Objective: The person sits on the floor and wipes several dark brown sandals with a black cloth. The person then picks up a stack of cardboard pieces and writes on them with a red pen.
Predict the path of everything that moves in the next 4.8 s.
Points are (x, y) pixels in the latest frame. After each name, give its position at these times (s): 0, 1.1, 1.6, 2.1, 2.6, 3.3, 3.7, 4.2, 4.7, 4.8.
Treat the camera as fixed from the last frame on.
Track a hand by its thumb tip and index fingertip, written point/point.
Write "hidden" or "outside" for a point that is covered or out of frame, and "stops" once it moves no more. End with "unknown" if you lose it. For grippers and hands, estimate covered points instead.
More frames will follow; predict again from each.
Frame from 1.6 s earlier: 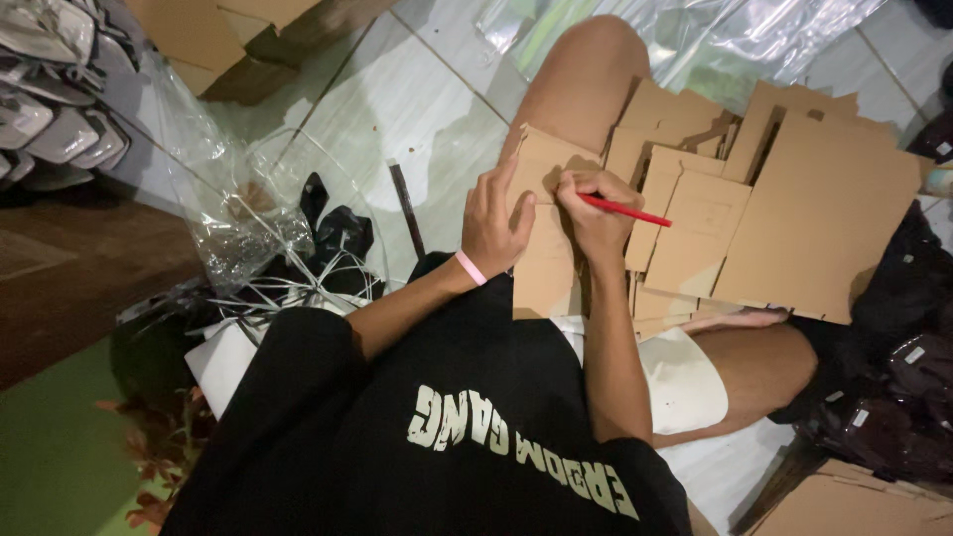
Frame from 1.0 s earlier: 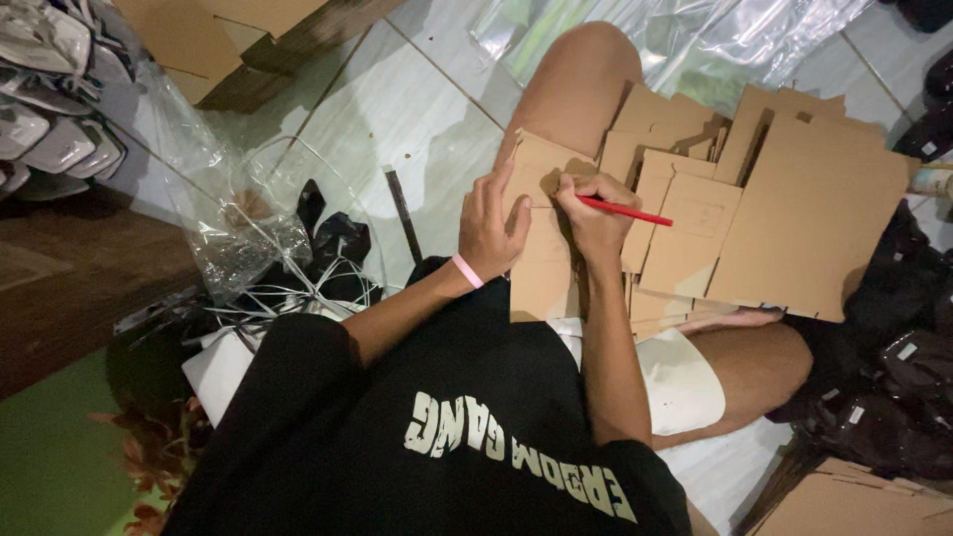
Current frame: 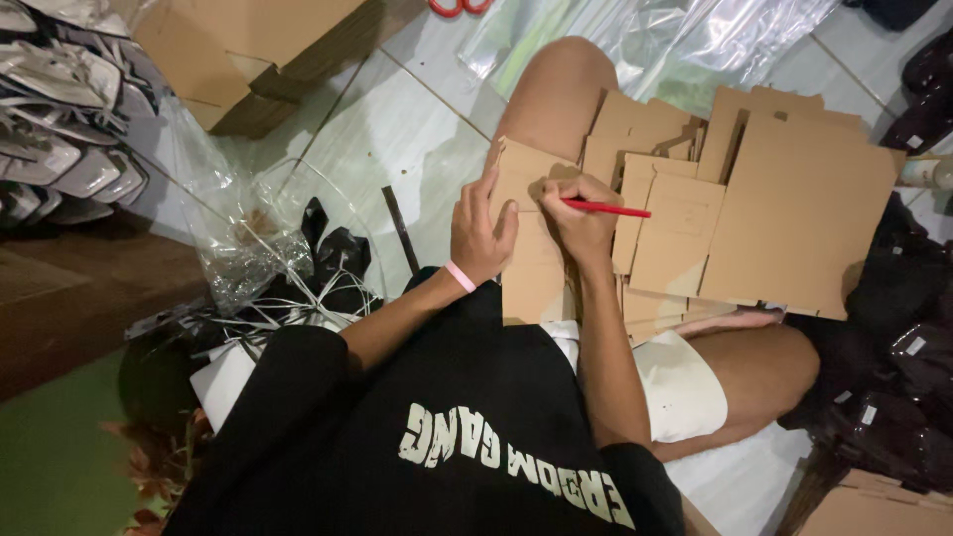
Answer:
red pen: (606, 208) (817, 282) (792, 252) (787, 239) (729, 241) (810, 252) (799, 270) (825, 273) (784, 256) (784, 256)
stack of cardboard pieces: (737, 208) (713, 230) (722, 207) (720, 200) (630, 195) (671, 225) (662, 232) (668, 237) (649, 239) (647, 238)
left hand: (514, 208)/(493, 169) (532, 214)/(513, 175) (596, 275)/(575, 211) (668, 266)/(648, 242) (546, 222)/(525, 172) (590, 296)/(584, 240) (563, 238)/(536, 191) (609, 313)/(608, 268) (569, 251)/(530, 195) (591, 284)/(558, 215)
right hand: (549, 184)/(558, 200) (836, 269)/(861, 267) (774, 250)/(813, 237) (770, 238)/(804, 231) (727, 240)/(744, 223) (795, 236)/(788, 237) (774, 239)/(768, 243) (805, 237)/(782, 240) (767, 225)/(747, 226) (767, 223)/(748, 226)

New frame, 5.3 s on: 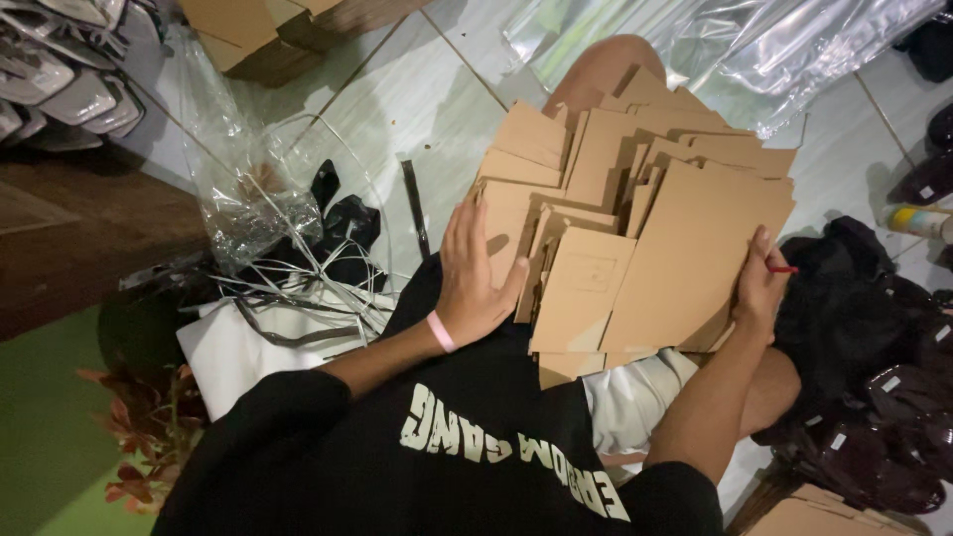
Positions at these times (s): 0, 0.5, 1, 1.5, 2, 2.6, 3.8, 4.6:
red pen: (780, 270) (773, 267) (787, 268) (764, 272) (827, 326) (918, 405) hidden (881, 452)
stack of cardboard pieces: (648, 241) (645, 240) (665, 229) (698, 290) (896, 296) outside outside outside
flat cardboard sheet: (564, 173) (564, 173) (564, 173) (564, 173) (564, 173) (564, 173) outside outside
left hand: (519, 257)/(481, 198) (539, 269)/(520, 207) (541, 225)/(507, 161) (614, 327)/(581, 223) (639, 246)/(638, 173) (706, 246)/(749, 151) (490, 41)/outside (639, 201)/(651, 188)
right hand: (763, 232)/(744, 239) (758, 233)/(739, 235) (756, 238)/(741, 240) (738, 239)/(729, 235) (844, 247)/(854, 228) (886, 331)/(887, 310) outside (878, 420)/(881, 421)

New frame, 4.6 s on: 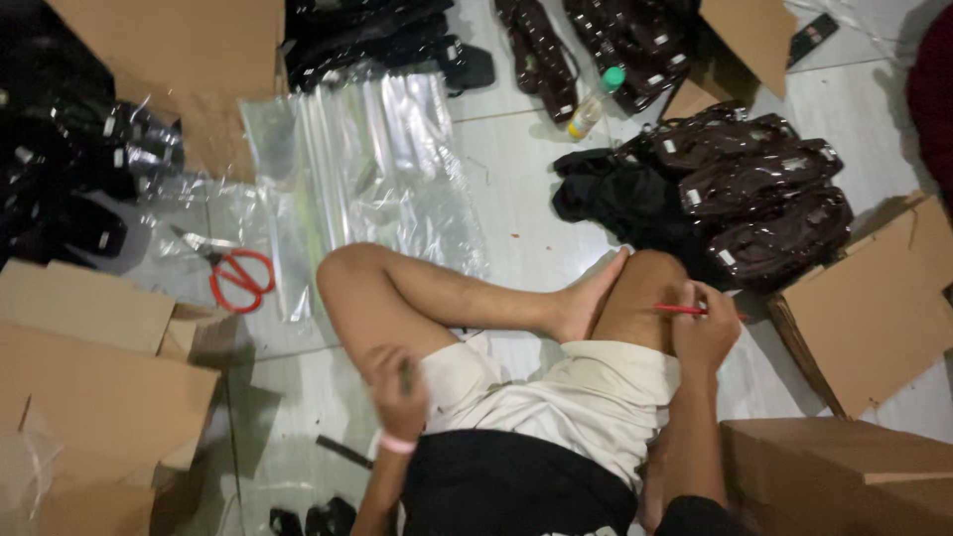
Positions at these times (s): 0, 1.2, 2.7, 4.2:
red pen: (685, 310) (397, 397) (397, 397) hidden
black cloth: (625, 201) (611, 190) (839, 295) (776, 233)
left hand: (415, 359)/(407, 348) (462, 289)/(452, 268) (427, 205)/(439, 192) (762, 209)/(763, 255)
right hand: (690, 288)/(695, 285) (636, 227)/(646, 206) outside (787, 197)/(799, 196)

